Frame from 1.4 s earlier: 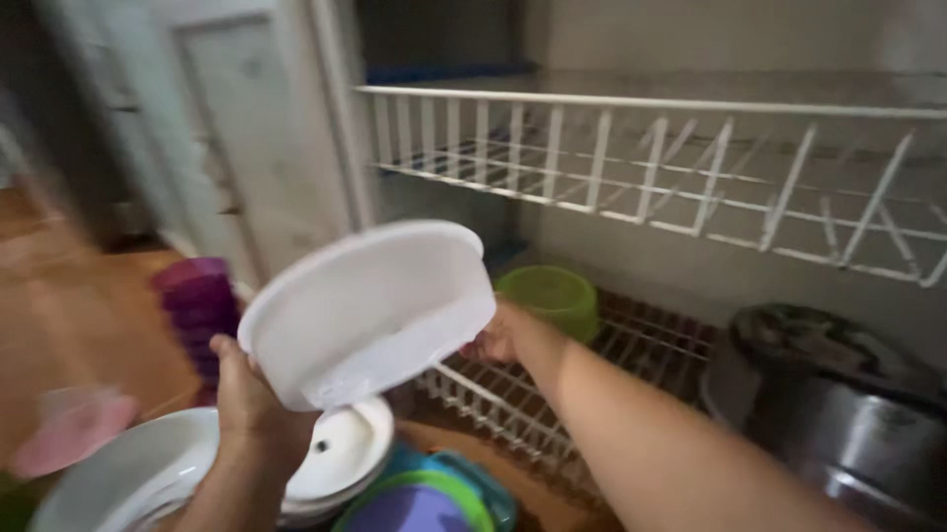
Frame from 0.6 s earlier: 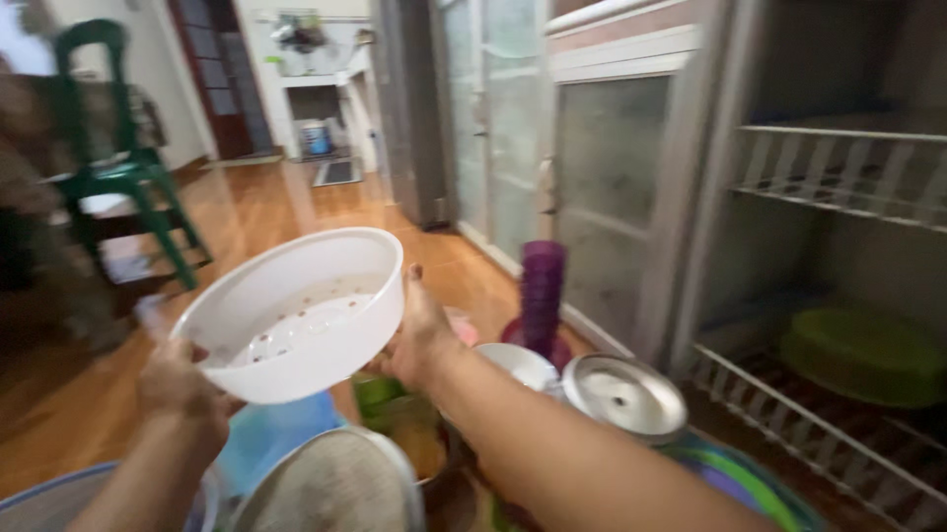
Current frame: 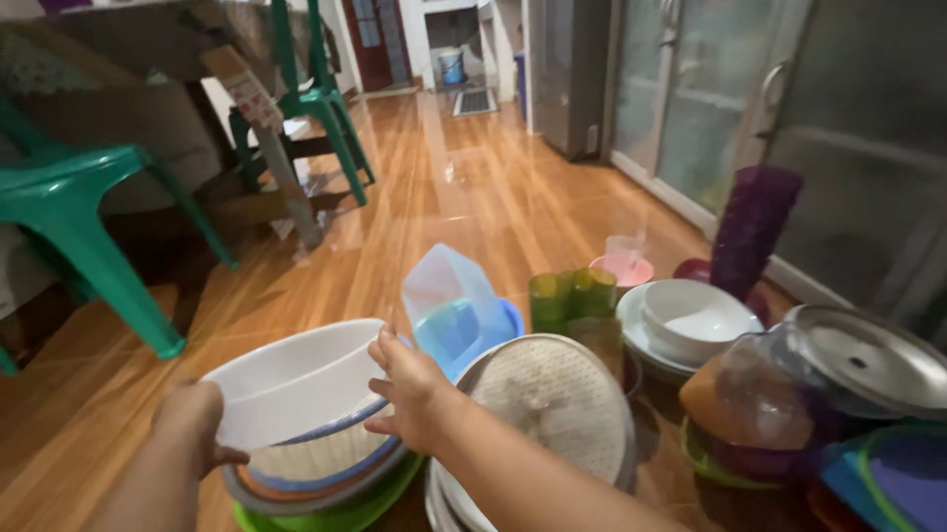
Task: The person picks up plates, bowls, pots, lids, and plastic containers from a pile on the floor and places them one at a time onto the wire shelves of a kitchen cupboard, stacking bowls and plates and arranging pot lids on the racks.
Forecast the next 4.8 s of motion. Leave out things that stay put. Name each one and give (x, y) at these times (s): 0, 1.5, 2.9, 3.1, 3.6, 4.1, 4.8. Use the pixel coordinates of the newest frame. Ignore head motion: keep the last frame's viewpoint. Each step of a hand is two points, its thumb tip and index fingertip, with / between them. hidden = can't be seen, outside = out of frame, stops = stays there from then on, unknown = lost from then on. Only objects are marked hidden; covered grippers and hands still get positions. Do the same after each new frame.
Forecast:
lime green plastic bowl: outside outside outside outside outside outside (801, 217)
left hand: (213, 389)/(211, 383) (523, 278)/(510, 285) outside outside outside (884, 273)/(908, 295) (640, 187)/(659, 217)
right hand: (387, 326)/(382, 336) (531, 298)/(523, 302) outside outside outside outside (848, 221)/(821, 232)

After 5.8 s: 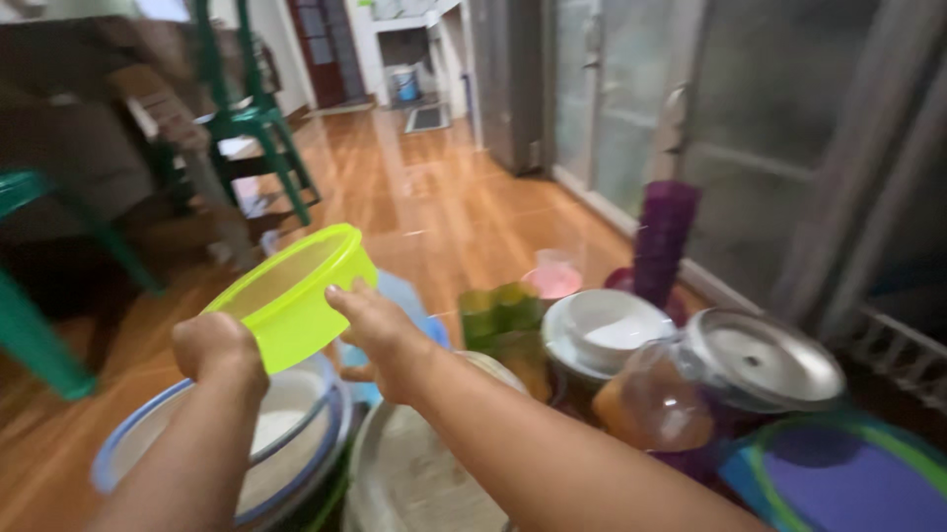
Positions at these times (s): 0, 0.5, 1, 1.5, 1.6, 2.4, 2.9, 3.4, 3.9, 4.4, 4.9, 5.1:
lime green plastic bowl: (293, 297) (256, 400) (264, 417) (127, 462) stops
left hand: (203, 314)/(224, 306) (188, 386)/(201, 397) (269, 408)/(261, 423) (318, 351)/(305, 361) (344, 336)/(331, 343) (705, 297)/(691, 287) (937, 385)/(916, 358) outside/(930, 365) (892, 378)/(885, 397) (886, 379)/(889, 402) (891, 383)/(885, 405) (883, 379)/(884, 401)
right hand: (324, 290)/(338, 278) (270, 399)/(296, 389) (291, 424)/(320, 389) (350, 367)/(367, 343) (380, 347)/(389, 329) (681, 266)/(671, 265) (901, 345)/(898, 355) outside outside outside outside outside

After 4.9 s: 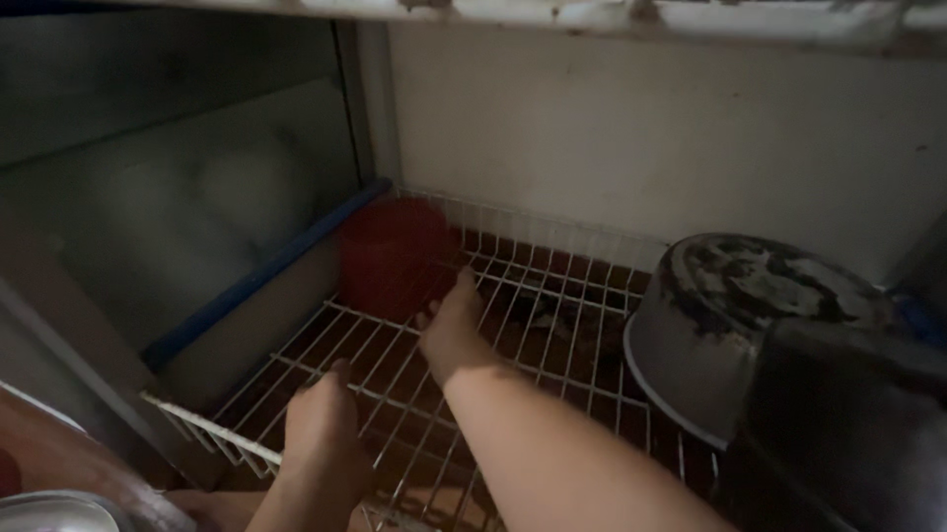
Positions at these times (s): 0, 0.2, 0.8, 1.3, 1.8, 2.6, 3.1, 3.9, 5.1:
red plastic mesh basket: (400, 259) (404, 250) (276, 295) outside hidden hidden hidden hidden hidden
left hand: (335, 365)/(350, 382) (327, 366)/(346, 379) (133, 334)/(186, 328) unknown
right hand: (468, 268)/(449, 277) (449, 271)/(442, 278) (376, 244)/(355, 251) outside unknown

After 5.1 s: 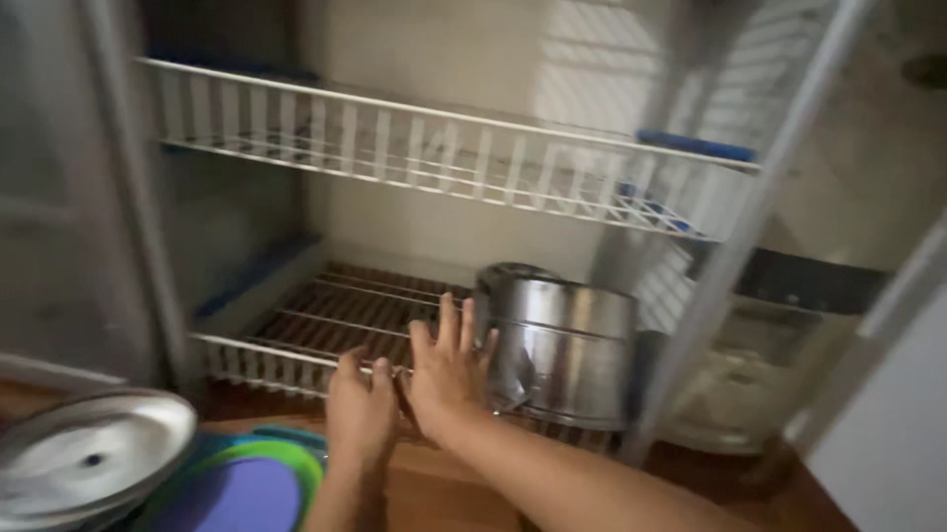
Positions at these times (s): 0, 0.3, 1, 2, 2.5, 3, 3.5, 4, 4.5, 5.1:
stainless steel stockpot: (559, 352) (559, 352) (564, 359) (537, 392) (550, 498) outside outside (553, 525) (551, 499) (551, 499)
left hand: (383, 359)/(362, 349) (464, 373)/(439, 366) (475, 404)/(458, 402) (387, 354)/(396, 336) (414, 361)/(423, 369) (531, 424)/(531, 437) (478, 488)/(475, 442) (417, 487)/(401, 443) (431, 455)/(414, 408) (559, 374)/(540, 347)
right hand: (401, 370)/(421, 326) (501, 357)/(550, 298) (575, 369)/(632, 345) (667, 404)/(594, 440) (676, 458)/(585, 479) (707, 527)/outside outside (714, 514)/outside (685, 430)/(677, 440) (574, 360)/(560, 376)

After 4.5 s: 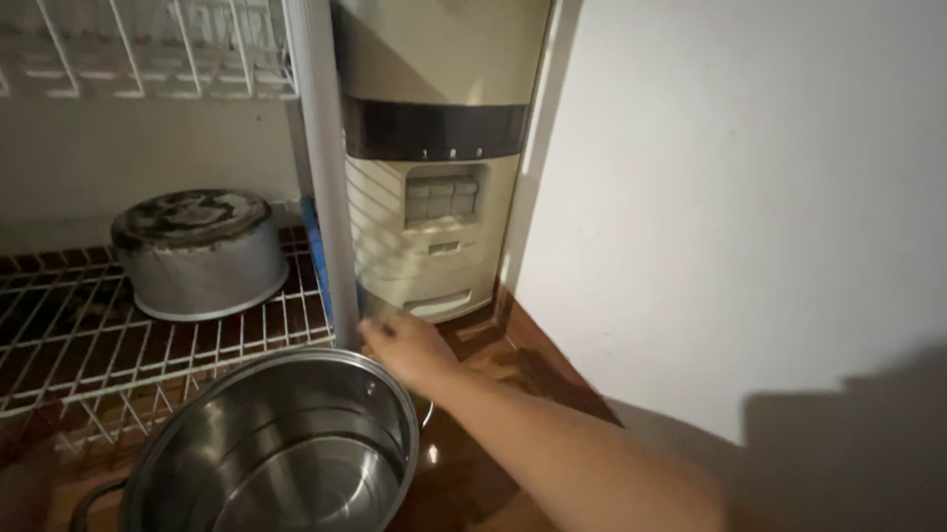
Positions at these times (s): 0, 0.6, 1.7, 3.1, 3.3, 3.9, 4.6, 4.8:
rice cooker pot with scorched base: (201, 253) (201, 253) (201, 253) (156, 287) (146, 296) (96, 346) (216, 429) (232, 432)
left hand: (86, 475)/(42, 430) (217, 315)/(191, 291) (178, 340)/(156, 344) (80, 354)/(99, 351) outside/(58, 367) outside outside/(44, 373) (31, 419)/(72, 374)
right hand: (367, 320)/(377, 329) (267, 287)/(259, 309) (290, 269)/(276, 302) (271, 296)/(264, 296) (277, 303)/(264, 300) (283, 303)/(230, 300) (320, 306)/(274, 330) (335, 311)/(293, 336)

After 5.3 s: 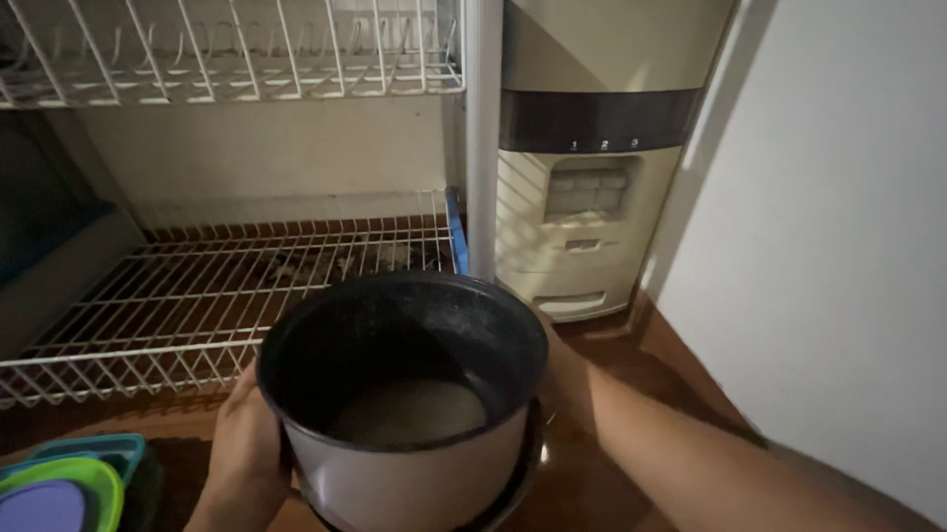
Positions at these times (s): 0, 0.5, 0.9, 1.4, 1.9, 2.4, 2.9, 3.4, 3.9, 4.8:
rice cooker pot with scorched base: (402, 396) (403, 402) (401, 402) (421, 389) (441, 369) (429, 368) (417, 372) (491, 381) (515, 357) hidden
left hand: (273, 366)/(286, 347) (274, 372)/(287, 363) (267, 344)/(292, 336) (319, 374)/(298, 383) (372, 412)/(355, 402) (389, 420)/(369, 405) (407, 473)/(366, 449) (438, 486)/(426, 450) (418, 419)/(398, 378) outside
right hand: (489, 297)/(458, 320) (498, 265)/(473, 300) (445, 292)/(447, 290) (322, 449)/(345, 410) (378, 505)/(394, 454) outside/(429, 494) (463, 507)/(465, 507) outside (480, 429)/(485, 423) outside

